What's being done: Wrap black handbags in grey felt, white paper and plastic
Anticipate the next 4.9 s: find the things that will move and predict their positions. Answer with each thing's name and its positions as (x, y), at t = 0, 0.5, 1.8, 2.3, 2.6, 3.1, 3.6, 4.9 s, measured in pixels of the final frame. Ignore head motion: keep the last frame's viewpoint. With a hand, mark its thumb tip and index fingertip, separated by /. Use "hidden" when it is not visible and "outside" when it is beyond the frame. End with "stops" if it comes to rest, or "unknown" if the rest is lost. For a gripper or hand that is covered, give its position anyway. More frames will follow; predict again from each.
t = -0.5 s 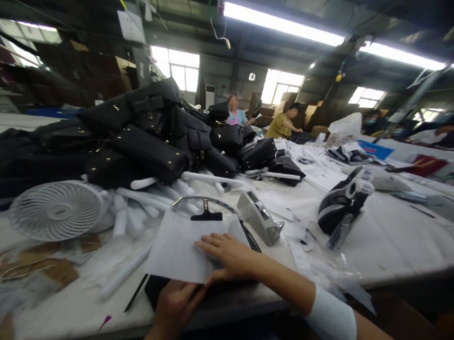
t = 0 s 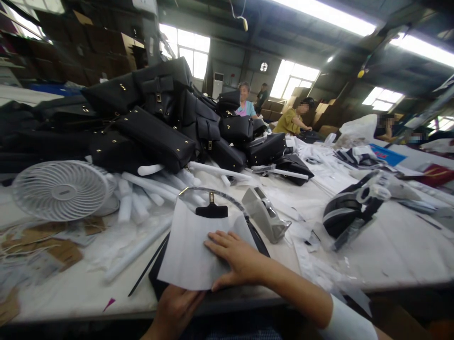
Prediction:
white translucent wrapping sheet: (200, 246) (200, 249) (208, 244) (208, 244) (206, 243) (209, 240) stops
left hand: (200, 290)/(206, 278) (234, 312)/(241, 299) (215, 286)/(227, 258) (215, 287)/(227, 259) (216, 288)/(227, 255) (215, 286)/(226, 256) (212, 278)/(224, 259) (209, 273)/(221, 255)
right hand: (215, 293)/(205, 242) (216, 286)/(203, 246) (238, 287)/(223, 255) (241, 288)/(225, 255) (236, 268)/(222, 248) (236, 270)/(222, 247) (238, 274)/(225, 254) (229, 269)/(220, 251)

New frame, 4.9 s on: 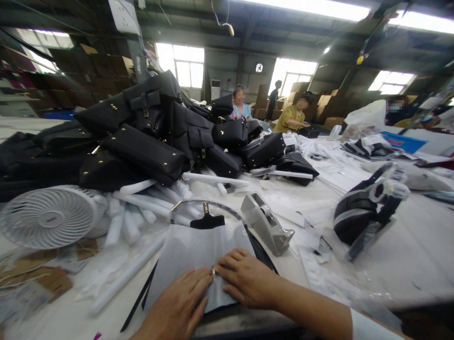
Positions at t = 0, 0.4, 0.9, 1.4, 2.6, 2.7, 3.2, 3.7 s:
white translucent wrapping sheet: (201, 258) (201, 259) (202, 260) (203, 260) (208, 258) (208, 259) (208, 259) (212, 264)
left hand: (202, 298)/(215, 276) (200, 298)/(218, 278) (203, 294)/(216, 275) (202, 300)/(215, 278) (215, 303)/(228, 282) (208, 299)/(229, 282) (202, 285)/(211, 268) (200, 285)/(205, 260)
right hand: (223, 293)/(213, 271) (223, 292)/(214, 272) (227, 306)/(216, 269) (231, 312)/(221, 270) (252, 294)/(240, 271) (252, 309)/(239, 270) (230, 283)/(219, 260) (231, 285)/(220, 258)

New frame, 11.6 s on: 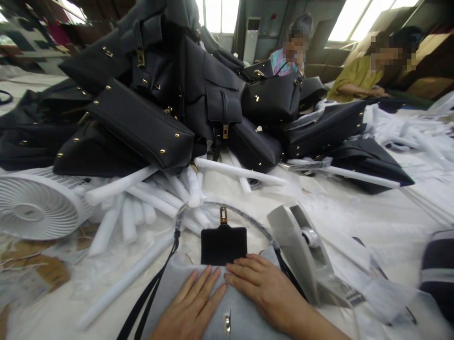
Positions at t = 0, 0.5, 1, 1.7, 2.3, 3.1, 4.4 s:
white translucent wrapping sheet: (223, 304) (226, 304) (229, 311) (218, 329) outside (217, 329) (201, 335)
black handbag with gold clasp: (225, 304) (225, 312) (225, 325) (218, 337) outside (219, 332) (213, 331)
left hand: (217, 321)/(225, 285) outside/(230, 289) outside/(228, 290) outside/(222, 318) outside/(219, 312) outside/(224, 309) (242, 324)/(239, 312)
right hand: (241, 290)/(223, 277) (239, 230)/(232, 218) (222, 250)/(221, 245) outside outside/(224, 321) outside/(224, 306) outside/(229, 289)

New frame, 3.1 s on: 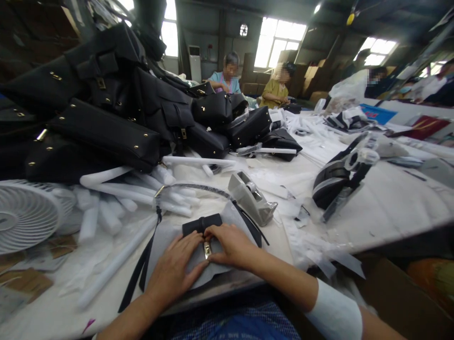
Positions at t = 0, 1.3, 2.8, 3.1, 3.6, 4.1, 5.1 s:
white translucent wrapping sheet: (202, 255) (195, 261) stops
black handbag with gold clasp: (204, 253) (200, 257) (198, 261) (197, 261) (198, 260) (200, 255) (200, 255)
left hand: (205, 262)/(204, 239) (219, 248)/(216, 244) (207, 252)/(208, 260) (206, 253)/(210, 259) (191, 240)/(192, 246) outside/(128, 330) outside

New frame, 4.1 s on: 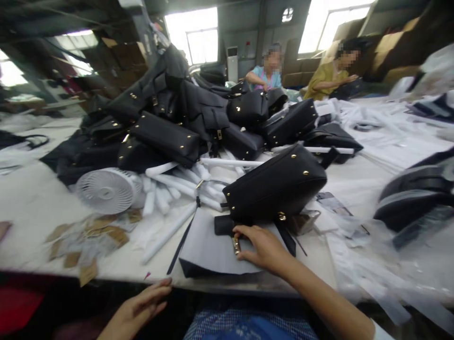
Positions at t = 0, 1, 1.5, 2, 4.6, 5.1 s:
left hand: (161, 298)/(171, 290) (154, 310)/(147, 315) (175, 276)/(176, 263) unknown

